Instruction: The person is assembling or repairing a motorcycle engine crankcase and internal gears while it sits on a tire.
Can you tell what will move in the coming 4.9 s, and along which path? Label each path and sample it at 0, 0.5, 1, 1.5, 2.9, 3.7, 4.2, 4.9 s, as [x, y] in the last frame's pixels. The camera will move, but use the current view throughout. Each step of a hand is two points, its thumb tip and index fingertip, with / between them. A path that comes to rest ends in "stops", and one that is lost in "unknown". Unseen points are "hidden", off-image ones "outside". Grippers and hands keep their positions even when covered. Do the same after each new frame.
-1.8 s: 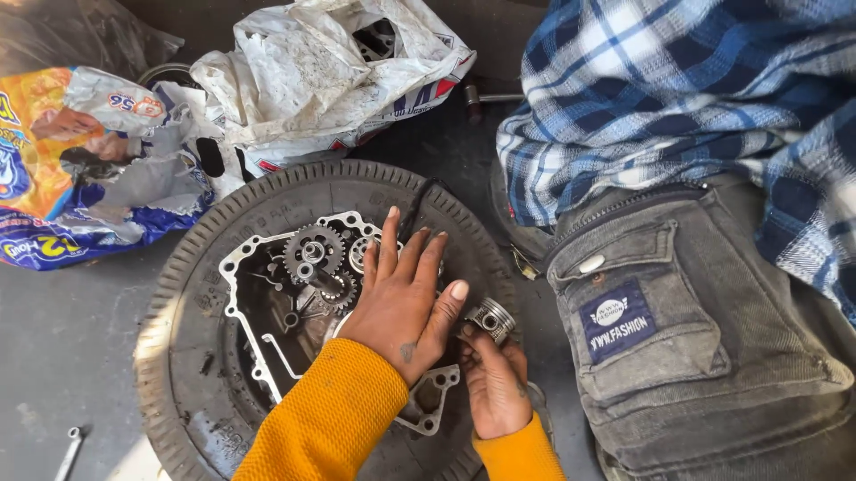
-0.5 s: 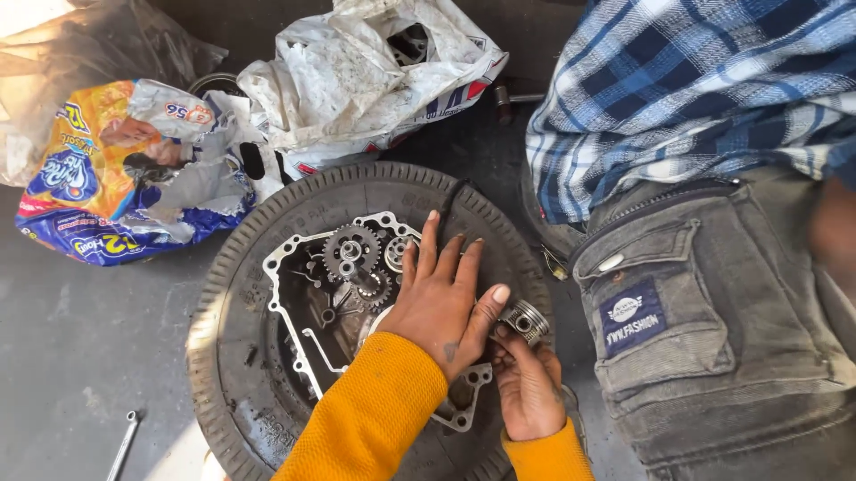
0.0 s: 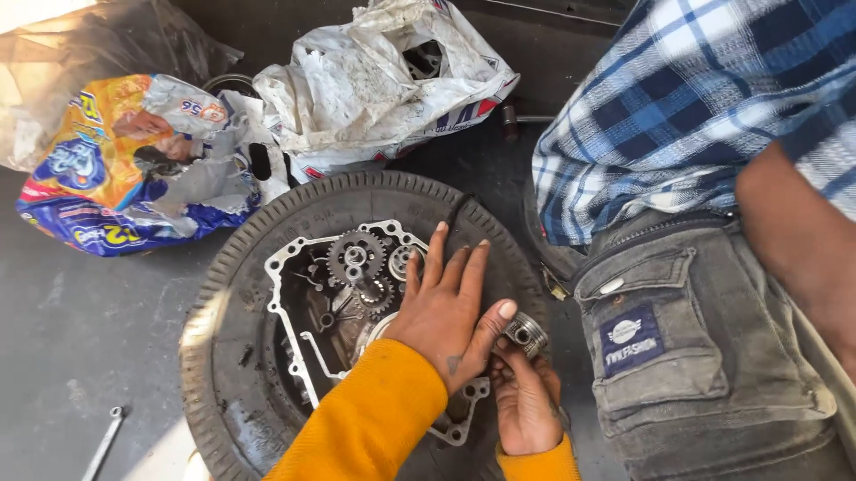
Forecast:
silver piston with connecting rod: [524, 334] [524, 337] [520, 335] [514, 332] [512, 338] [509, 341] [507, 333] [511, 332]
left hand: [510, 304]/[476, 242] [512, 306]/[474, 239] [512, 310]/[475, 243] [486, 299]/[465, 265] [477, 314]/[459, 271] stops
right hand: [509, 345]/[510, 339] [507, 349]/[509, 347] [502, 349]/[511, 339] [497, 343]/[505, 334] [492, 347]/[501, 343] [492, 349]/[501, 349] [493, 344]/[502, 337] [500, 362]/[506, 339]

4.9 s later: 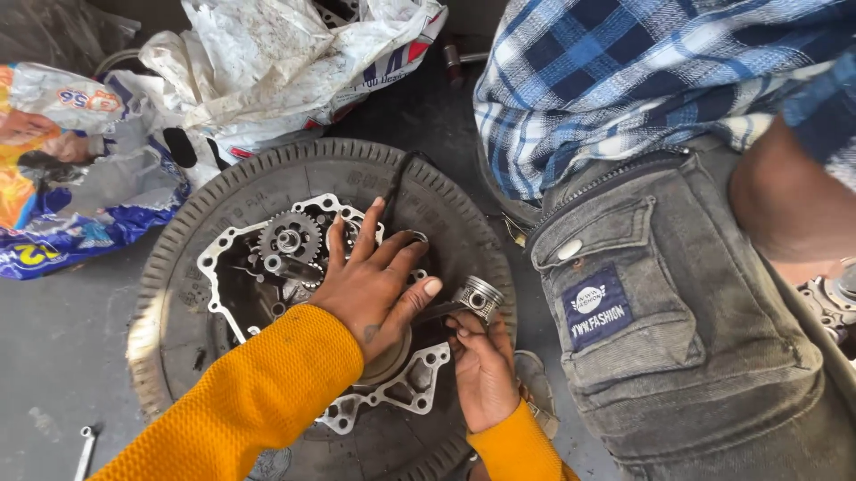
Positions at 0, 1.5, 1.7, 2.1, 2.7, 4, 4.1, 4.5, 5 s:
silver piston with connecting rod: [479, 298] [472, 281] [470, 282] [472, 281] [472, 286] [472, 287] [471, 287] [468, 289] [475, 285]
left hand: [435, 285]/[417, 243] [430, 280]/[413, 239] [428, 282]/[414, 244] [430, 280]/[415, 239] [433, 286]/[416, 244] [425, 272]/[400, 231] [426, 274]/[400, 231] [433, 279]/[406, 235] [433, 274]/[405, 228]
right hand: [469, 331]/[475, 306] [466, 335]/[464, 296] [463, 334]/[460, 297] [465, 329]/[463, 294] [462, 330]/[458, 300] [483, 280]/[490, 268] [482, 278]/[494, 269] [482, 282]/[500, 272] [485, 280]/[504, 269]

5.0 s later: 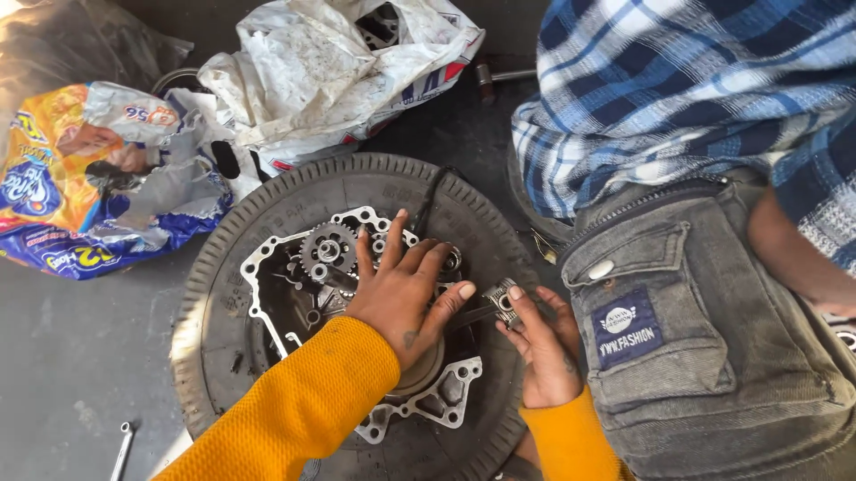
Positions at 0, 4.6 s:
silver piston with connecting rod: [506, 301] [506, 319]
left hand: [468, 290]/[439, 244] [362, 281]/[349, 264]
right hand: [517, 296]/[534, 286] [540, 425]/[550, 411]

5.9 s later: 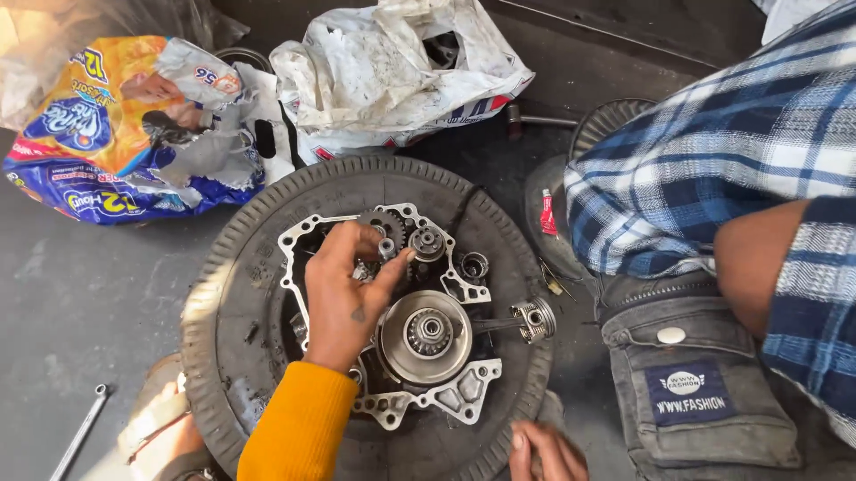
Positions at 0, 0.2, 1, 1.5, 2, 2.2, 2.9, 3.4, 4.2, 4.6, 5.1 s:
left hand: [408, 256]/[378, 244] [415, 259]/[375, 250] [389, 263]/[395, 234] [397, 263]/[390, 235] [405, 262]/[390, 240] [404, 259]/[375, 253] [387, 265]/[399, 232] [417, 250]/[388, 251] [390, 276]/[392, 231] [394, 267]/[401, 237] [413, 246]/[381, 251]
right hand: [523, 422]/[526, 415] [495, 310]/[502, 293] [419, 246]/[436, 214] [428, 250]/[430, 214] [422, 245]/[427, 212] [407, 240]/[444, 230] [414, 247]/[447, 236] [422, 248]/[446, 234] [426, 259]/[435, 225] [423, 240]/[443, 224] [422, 246]/[435, 218]

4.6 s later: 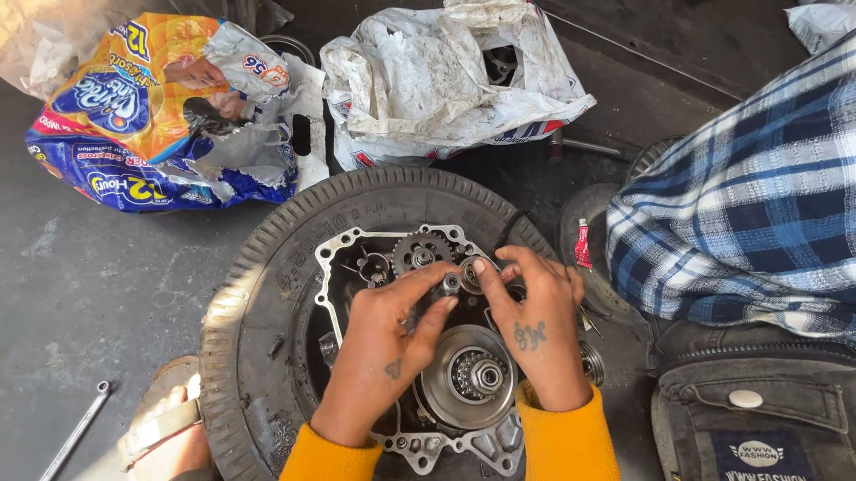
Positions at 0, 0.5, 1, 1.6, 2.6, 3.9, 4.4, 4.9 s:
left hand: [454, 304]/[463, 271] [475, 283]/[441, 284] [469, 299]/[471, 267] [456, 307]/[465, 271] [451, 306]/[432, 232] [488, 301]/[436, 275] [455, 308]/[455, 247] [453, 308]/[472, 270]
right hand: [474, 272]/[495, 257] [474, 279]/[490, 251] [472, 270]/[500, 259] [466, 274]/[505, 277] [470, 276]/[504, 277] [466, 281]/[498, 257] [471, 281]/[495, 264] [471, 284]/[488, 250]

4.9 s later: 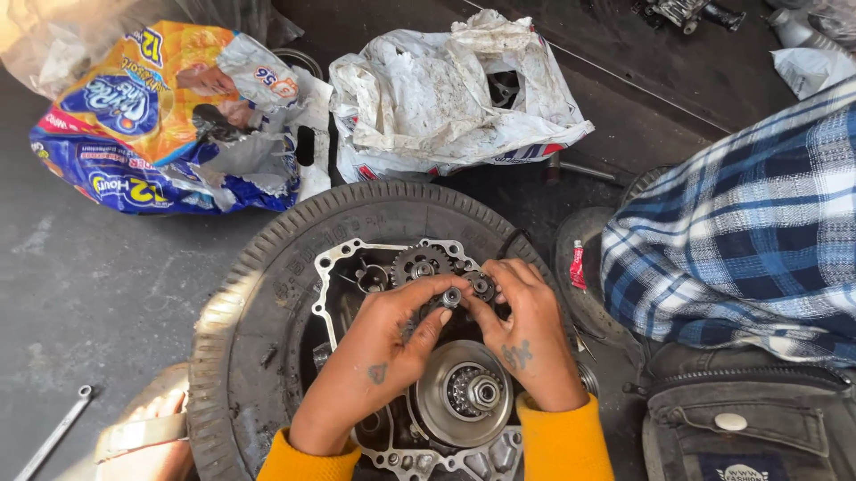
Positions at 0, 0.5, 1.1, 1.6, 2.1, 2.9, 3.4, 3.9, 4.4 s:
splined transmission gear shaft: [449, 298] [449, 295] [450, 295] [453, 295] [449, 299] [448, 300] [441, 306] [438, 306] [433, 308]
left hand: [448, 316]/[468, 280] [452, 311]/[463, 283] [463, 310]/[432, 268] [475, 315]/[435, 293] [439, 316]/[420, 285] [453, 320]/[460, 287] [447, 325]/[426, 270] [471, 316]/[430, 301] [409, 302]/[393, 279]
right hand: [465, 295]/[483, 262] [479, 287]/[489, 269] [463, 297]/[493, 273] [465, 296]/[496, 278] [465, 294]/[493, 281] [514, 286]/[509, 279] [461, 281]/[488, 299] [470, 303]/[494, 308] [452, 292]/[494, 304]

